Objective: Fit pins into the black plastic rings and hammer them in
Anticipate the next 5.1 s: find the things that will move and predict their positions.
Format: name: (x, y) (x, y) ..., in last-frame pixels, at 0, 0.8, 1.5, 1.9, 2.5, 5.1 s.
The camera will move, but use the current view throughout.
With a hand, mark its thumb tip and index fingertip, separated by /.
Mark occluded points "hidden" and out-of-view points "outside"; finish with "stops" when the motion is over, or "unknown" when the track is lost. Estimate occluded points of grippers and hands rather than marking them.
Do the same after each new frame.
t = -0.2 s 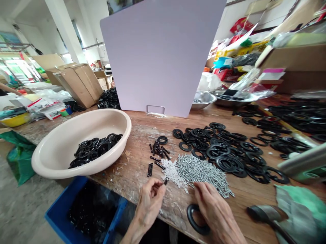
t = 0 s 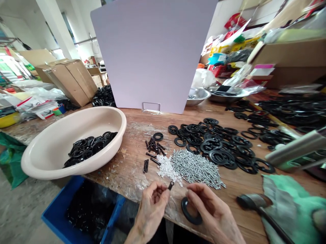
black plastic ring: (192, 210) (192, 210) (187, 206) (185, 206) (184, 205) (183, 204)
short black plastic pin: (170, 186) (187, 211) (203, 216) (210, 219) (186, 199) (185, 203)
left hand: (172, 189)/(169, 192) (189, 208)/(191, 224) (187, 221)/(191, 196) (188, 224)/(193, 198) (182, 202)/(187, 202) (180, 202)/(185, 208)
right hand: (189, 192)/(187, 189) (193, 206)/(191, 205) unknown

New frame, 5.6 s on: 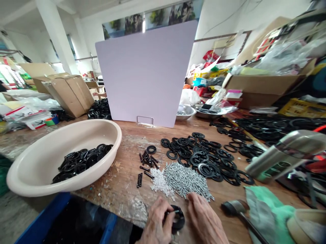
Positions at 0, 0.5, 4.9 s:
black plastic ring: (176, 218) (174, 217) (168, 213)
short black plastic pin: (174, 213) (175, 215) (168, 211)
left hand: (171, 211)/(174, 213) (175, 211)/(172, 220) (172, 217)/(174, 215)
right hand: (192, 201)/(186, 201) (196, 216)/(190, 211) unknown

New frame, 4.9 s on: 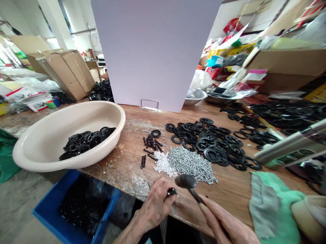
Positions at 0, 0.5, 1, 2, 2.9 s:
black plastic ring: (171, 193) (98, 133) hidden hidden hidden
short black plastic pin: (145, 161) (145, 161) (145, 161) (165, 177) (179, 193)
left hand: (174, 197)/(177, 195) (103, 132)/(104, 127) (134, 155)/(132, 160) (166, 180)/(163, 183) (174, 198)/(177, 197)

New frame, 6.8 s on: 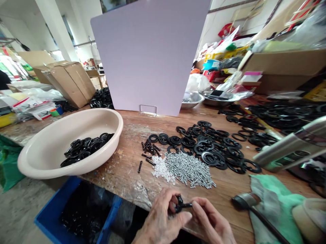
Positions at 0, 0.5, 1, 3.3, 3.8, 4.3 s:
short black plastic pin: (185, 205) (181, 206) (183, 199) (176, 200) stops
black-handled hammer: (253, 209) (253, 209) (253, 209) hidden (213, 211) hidden
left hand: (185, 216)/(182, 198) (182, 214)/(182, 201) (184, 211)/(181, 191) (174, 199)/(174, 206) (172, 200)/(176, 206) (171, 201)/(177, 205)
right hand: (194, 206)/(190, 207) (191, 204)/(189, 211) (189, 198)/(190, 206) unknown

